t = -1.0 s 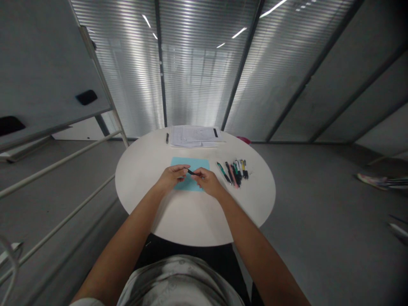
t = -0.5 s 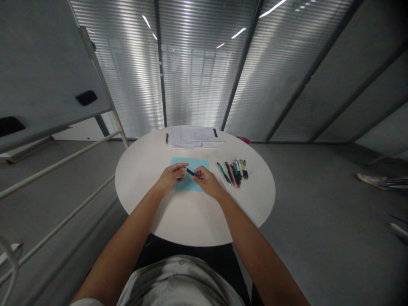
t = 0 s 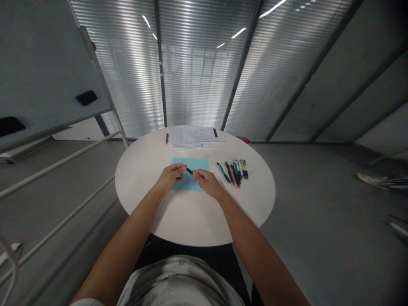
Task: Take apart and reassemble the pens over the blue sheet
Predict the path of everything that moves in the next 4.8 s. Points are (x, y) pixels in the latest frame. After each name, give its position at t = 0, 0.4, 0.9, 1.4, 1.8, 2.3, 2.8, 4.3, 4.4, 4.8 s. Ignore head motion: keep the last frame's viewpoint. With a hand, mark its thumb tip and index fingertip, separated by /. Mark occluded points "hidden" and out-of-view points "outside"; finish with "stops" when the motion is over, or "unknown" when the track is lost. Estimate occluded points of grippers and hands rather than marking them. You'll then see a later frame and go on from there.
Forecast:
blue pen with black grip: (194, 174) (193, 175) (193, 173) (192, 173) (192, 171) (195, 168) (204, 164) hidden hidden (208, 167)
left hand: (186, 168)/(186, 167) (185, 167)/(185, 165) (184, 166)/(184, 164) (181, 164)/(181, 163) (180, 164)/(180, 162) (182, 165)/(181, 164) (189, 173)/(188, 170) (183, 179)/(184, 175) stops
right hand: (194, 174)/(193, 178) (193, 174)/(192, 178) (193, 175)/(194, 176) (193, 174)/(195, 177) (194, 174)/(195, 176) (206, 164)/(200, 165) (222, 156)/(211, 162) unknown

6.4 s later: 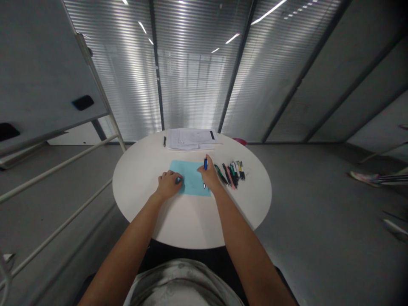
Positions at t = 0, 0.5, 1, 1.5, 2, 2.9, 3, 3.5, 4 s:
blue pen with black grip: (205, 172) (211, 172) (217, 172) hidden hidden (221, 174) stops
left hand: (181, 182)/(182, 178) (181, 182)/(182, 178) (181, 182)/(182, 178) (180, 183)/(181, 178) (180, 182)/(181, 178) (187, 186)/(187, 177) stops
right hand: (200, 169)/(204, 157) (214, 172)/(212, 168) (219, 172)/(216, 171) (223, 172)/(221, 171) (207, 168)/(206, 165) (195, 193)/(197, 180) stops

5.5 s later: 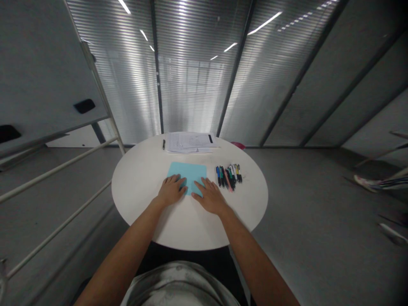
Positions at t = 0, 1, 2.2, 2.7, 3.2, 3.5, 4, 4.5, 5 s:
bunch of assorted pens: (229, 176) (229, 176) (190, 170) (164, 173) (158, 170) (147, 171) (137, 167) (137, 169) (136, 171)
light blue paper sheet: (187, 178) (187, 178) (187, 178) (187, 178) (187, 178) (170, 171) (166, 169) stops
left hand: (186, 188)/(185, 179) (185, 182)/(185, 176) (171, 162)/(175, 167) (164, 158)/(174, 165) (165, 159)/(170, 162) (155, 166)/(154, 168) (141, 168)/(134, 164) unknown
right hand: (193, 194)/(196, 182) (220, 174)/(234, 167) (186, 166)/(186, 161) (161, 164)/(167, 159) (164, 155)/(161, 160) (171, 162)/(167, 162) (172, 179)/(172, 175) (169, 179)/(168, 174) (169, 180)/(169, 174)

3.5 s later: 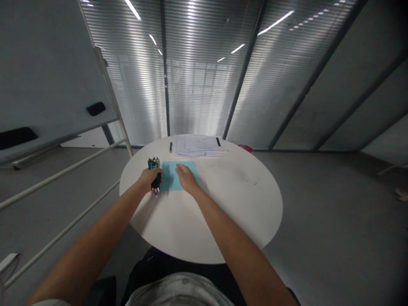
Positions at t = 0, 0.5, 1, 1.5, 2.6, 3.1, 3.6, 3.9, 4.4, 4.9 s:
bunch of assorted pens: (155, 175) (145, 170) (144, 172) (144, 174) hidden hidden (145, 174) stops
light blue paper sheet: (178, 176) (174, 174) stops
left hand: (162, 170)/(161, 172) (148, 171)/(141, 167) unknown
right hand: (178, 167)/(175, 166) (180, 183)/(180, 180) (176, 184)/(176, 178) (177, 184)/(176, 178) (178, 185)/(177, 178) (181, 183)/(178, 178) (193, 179)/(189, 173) (210, 194)/(211, 182) (211, 203)/(212, 188) (210, 202)/(212, 188)

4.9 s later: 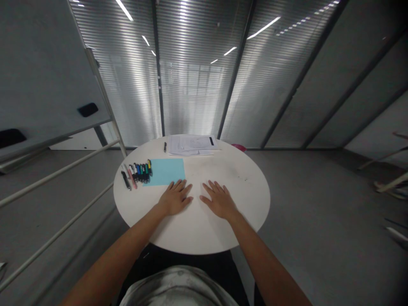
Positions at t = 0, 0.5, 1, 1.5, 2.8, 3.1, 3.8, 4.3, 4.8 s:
light blue paper sheet: (164, 172) (164, 172) (164, 172) (164, 172) (164, 172) (164, 172) (182, 168) (184, 169) (186, 170)
yellow and black pen: (150, 167) (150, 167) (150, 167) (150, 167) hidden hidden (154, 164) (157, 164) (194, 173)

